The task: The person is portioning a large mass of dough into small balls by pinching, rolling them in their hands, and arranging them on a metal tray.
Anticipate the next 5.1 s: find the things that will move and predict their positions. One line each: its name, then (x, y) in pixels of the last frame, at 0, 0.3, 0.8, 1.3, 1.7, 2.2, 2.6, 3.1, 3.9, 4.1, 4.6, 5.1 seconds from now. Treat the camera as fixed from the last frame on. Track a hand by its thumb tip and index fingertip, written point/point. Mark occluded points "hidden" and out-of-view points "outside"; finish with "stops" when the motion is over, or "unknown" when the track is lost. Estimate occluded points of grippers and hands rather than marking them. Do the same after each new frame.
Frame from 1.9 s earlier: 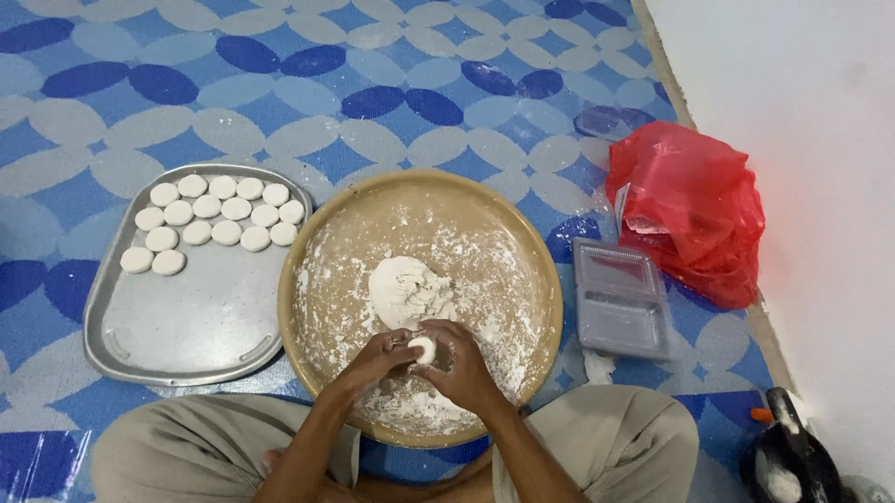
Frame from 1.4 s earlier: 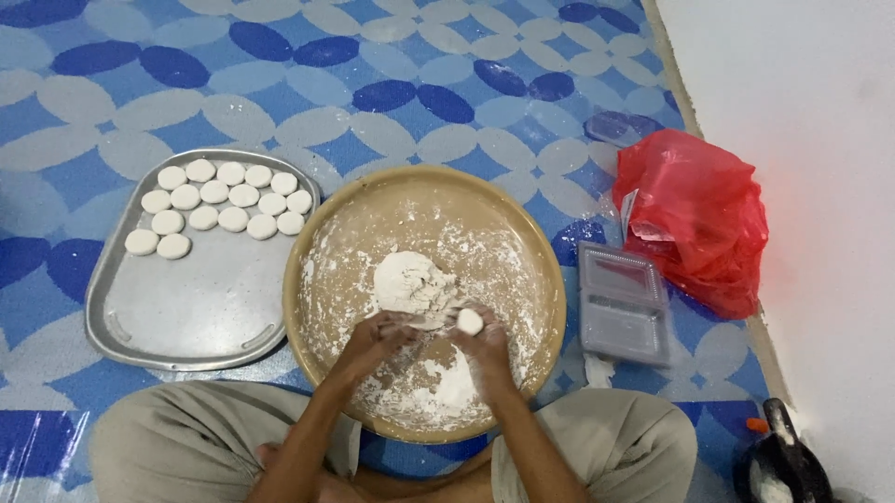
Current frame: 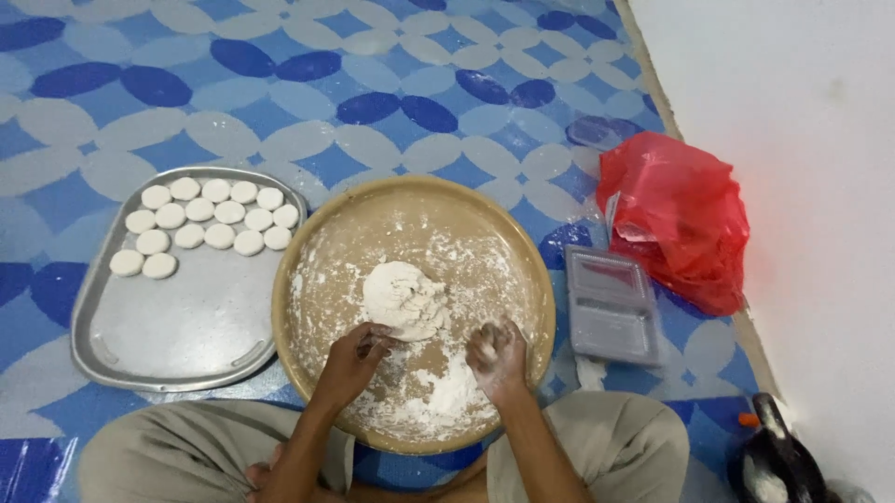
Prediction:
small white dough piece: (488, 351) (468, 339) (474, 344) (483, 334) (464, 336) (443, 338) (429, 342) (428, 345) (427, 349) (427, 352) (424, 351) (413, 339)
left hand: (385, 342)/(394, 335) (383, 343)/(391, 335) (382, 346)/(390, 337) (413, 353)/(422, 328) (380, 325)/(362, 282) (418, 360)/(412, 313) (421, 361)/(432, 335) (427, 359)/(432, 337) (435, 361)/(428, 341) (437, 364)/(432, 347) (435, 358)/(434, 339) (416, 353)/(420, 326)
right hand: (509, 310)/(499, 340) (479, 316)/(468, 321) (476, 321)/(475, 322) (488, 308)/(483, 310) (472, 314)/(458, 308) (453, 342)/(468, 314) (431, 346)/(433, 333) (432, 344)/(448, 346) (446, 320)/(439, 361) (443, 326)/(433, 354) (437, 335)/(438, 356) (453, 327)/(412, 341)

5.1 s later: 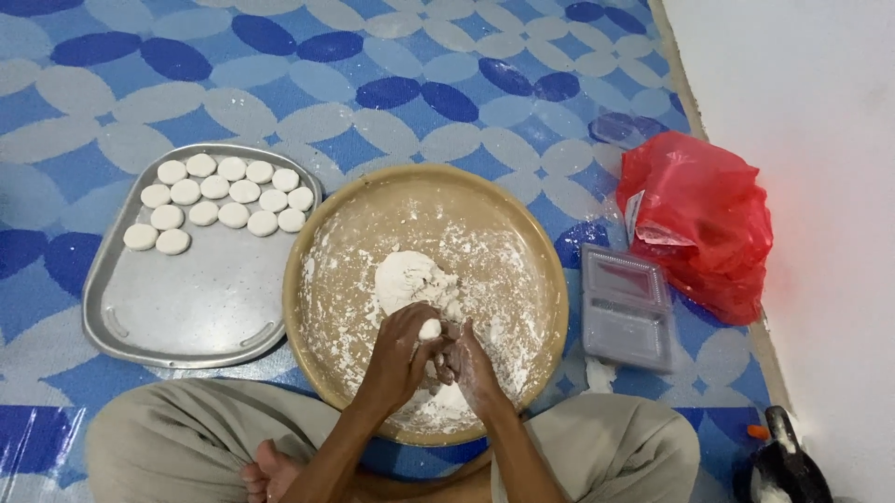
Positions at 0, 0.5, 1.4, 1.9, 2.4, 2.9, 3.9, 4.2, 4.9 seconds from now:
small white dough piece: (429, 330) (439, 343) hidden hidden hidden (383, 322) (420, 343) (418, 343) (513, 321)
left hand: (432, 345)/(438, 317) (440, 358)/(450, 323) (450, 345)/(450, 329) (380, 314)/(391, 327) (386, 306)/(394, 320) (393, 309)/(400, 313) (413, 316)/(439, 321) (402, 302)/(437, 324) (417, 327)/(417, 318)
right hand: (470, 320)/(427, 332) (434, 348)/(448, 335) (474, 326)/(441, 336) (483, 316)/(445, 317) (470, 321)/(435, 321) (480, 316)/(435, 317) (424, 364)/(425, 329) (415, 354)/(421, 335) (514, 303)/(513, 295)

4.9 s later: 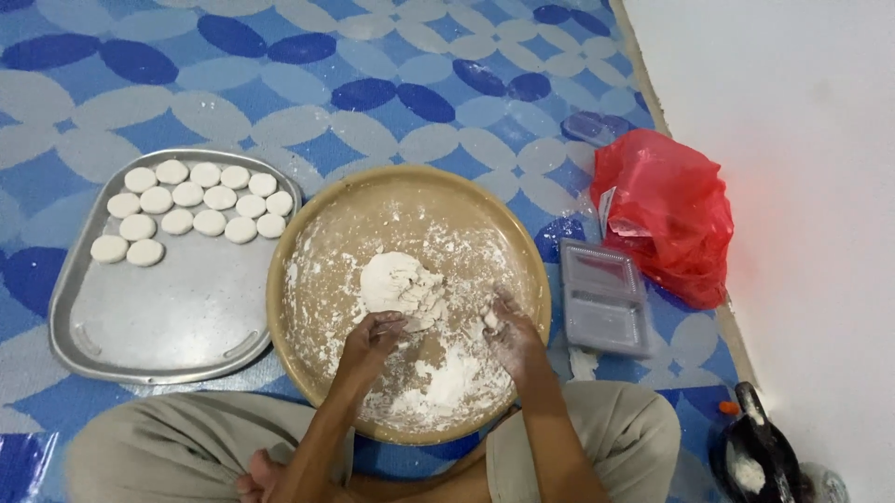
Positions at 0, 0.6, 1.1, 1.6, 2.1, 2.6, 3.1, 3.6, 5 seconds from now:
small white dough piece: (492, 319) (442, 318) (467, 311) (436, 331) (429, 334) (421, 336) (392, 335) (365, 333) (412, 338)
left hand: (398, 330)/(398, 321) (403, 356)/(407, 322) (414, 350)/(420, 329) (436, 347)/(442, 315) (433, 354)/(439, 311) (422, 343)/(425, 316) (354, 313)/(370, 357) (341, 310)/(373, 329) (410, 335)/(414, 337)
right hand: (493, 301)/(492, 293) (451, 311)/(442, 304) (473, 304)/(469, 299) (443, 325)/(423, 312) (433, 332)/(427, 328) (476, 315)/(419, 311) (452, 321)/(438, 316) (447, 322)/(439, 313) (412, 349)/(407, 319)

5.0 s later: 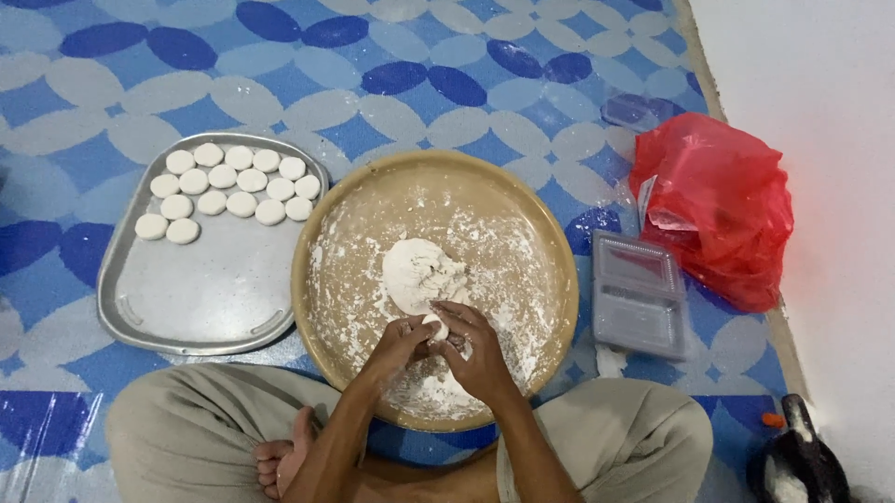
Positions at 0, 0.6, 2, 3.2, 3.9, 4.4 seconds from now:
left hand: (434, 325)/(439, 327) (429, 316)/(435, 324) (434, 325)/(439, 315) (432, 325)/(438, 322) (437, 342)/(441, 322) (442, 347)/(446, 329)
right hand: (433, 340)/(430, 309) (431, 337)/(427, 301) (422, 358)/(432, 303) (445, 335)/(437, 301) (439, 354)/(438, 314) (437, 356)/(428, 315)

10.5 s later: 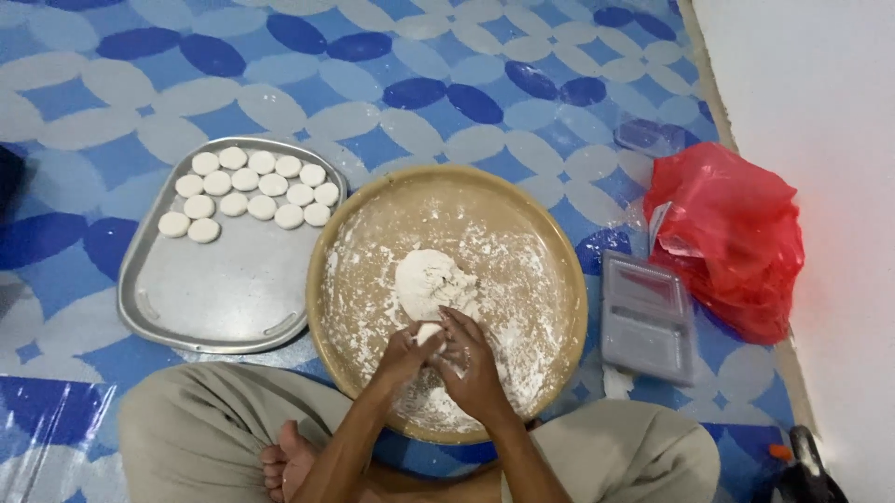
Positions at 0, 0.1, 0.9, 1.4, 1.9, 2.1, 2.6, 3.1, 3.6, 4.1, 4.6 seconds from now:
small white dough piece: (429, 334) (439, 342) (494, 312) (458, 354) (440, 352) (442, 357) (466, 335) (485, 339) stops
left hand: (443, 338)/(445, 328) (450, 349)/(452, 335) (420, 318)/(425, 311) (429, 330)/(440, 326) (366, 322)/(378, 311) (385, 330)/(397, 322) (403, 338)/(412, 333) (401, 343)/(410, 336) (401, 345)/(409, 339) (404, 352)/(415, 348) (411, 353)/(420, 353)
right hand: (432, 360)/(438, 312) (436, 365)/(433, 316) (497, 321)/(493, 305) (464, 365)/(454, 341) (454, 358)/(451, 342) (449, 375)/(442, 350) (462, 349)/(467, 326) (479, 355)/(486, 330) (484, 343)/(486, 332) (473, 353)/(483, 331) (486, 340)/(497, 327)

